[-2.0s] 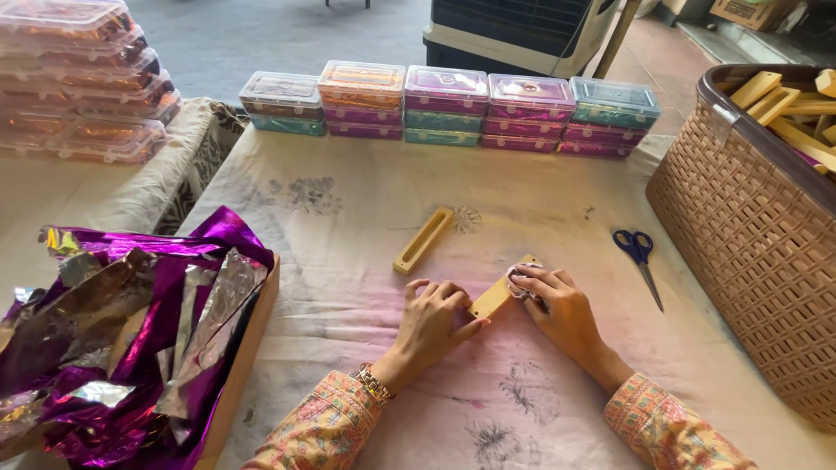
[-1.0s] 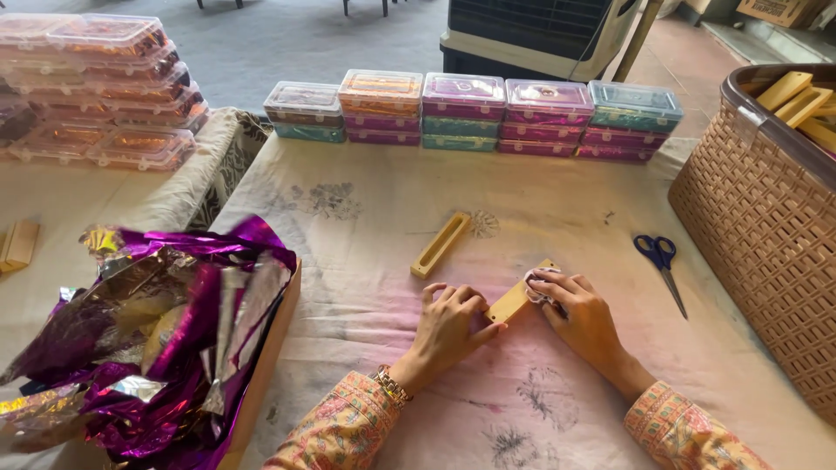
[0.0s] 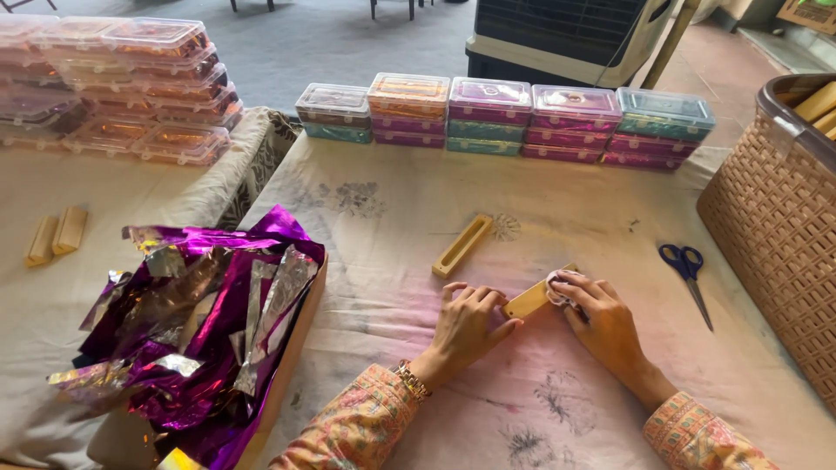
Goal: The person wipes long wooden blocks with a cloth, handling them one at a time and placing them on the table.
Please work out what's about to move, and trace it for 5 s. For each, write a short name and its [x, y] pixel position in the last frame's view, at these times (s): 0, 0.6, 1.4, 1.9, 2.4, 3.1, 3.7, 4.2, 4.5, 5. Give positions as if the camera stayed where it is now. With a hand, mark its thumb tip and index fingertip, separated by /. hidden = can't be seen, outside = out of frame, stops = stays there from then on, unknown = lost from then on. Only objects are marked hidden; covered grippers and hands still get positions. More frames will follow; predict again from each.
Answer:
pale pink cloth: [558, 287] [525, 300] [528, 301] [542, 293] [541, 294] [584, 272] [530, 303] [543, 291] [533, 285] [521, 302]
left hand: [520, 323]/[502, 301] [503, 315]/[505, 294] [506, 322]/[506, 285] [512, 317]/[502, 313] [516, 319]/[506, 312] [513, 318]/[503, 315] [510, 327]/[509, 282] [512, 328]/[508, 284] [511, 327]/[506, 282] [514, 327]/[505, 278]
right hand: [566, 306]/[555, 284] [541, 326]/[519, 303] [538, 328]/[519, 303] [556, 315]/[537, 289] [556, 321]/[531, 296] [582, 293]/[576, 273] [553, 320]/[529, 303] [555, 311]/[536, 298] [550, 317]/[527, 288] [531, 328]/[508, 306]

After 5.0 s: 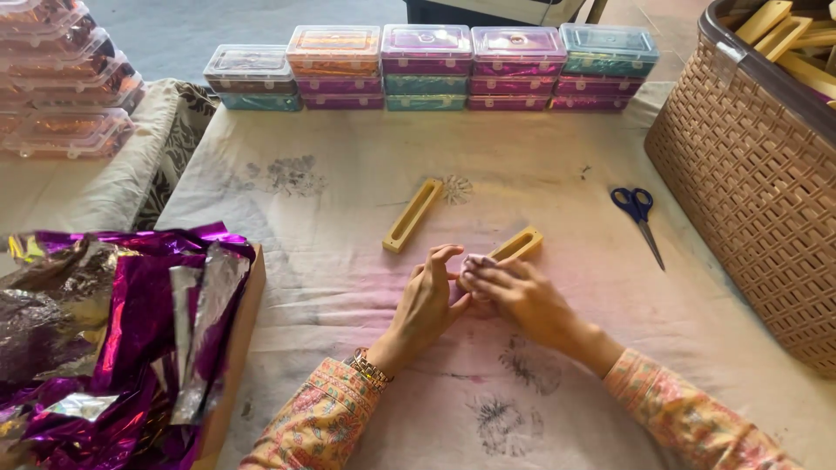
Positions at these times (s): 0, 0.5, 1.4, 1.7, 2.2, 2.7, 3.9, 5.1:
long slotted wooden block: [413, 214] [413, 214] [416, 213] [426, 215] [497, 243] [495, 252] [495, 249] [510, 239]
pale pink cloth: [475, 269] [487, 260] [617, 216] stops
left hand: [471, 294]/[457, 246] [468, 294]/[459, 249] [408, 245]/[410, 236] [407, 237]/[411, 225] [443, 249]/[453, 243] [453, 275]/[448, 237] [447, 267]/[424, 233] [460, 257]/[438, 212]
right hand: [489, 293]/[464, 274] [485, 292]/[476, 277] [538, 256]/[528, 225] [521, 268]/[518, 236] [536, 249]/[528, 217] [532, 261]/[523, 229] [541, 267]/[531, 230] [557, 259]/[551, 211]

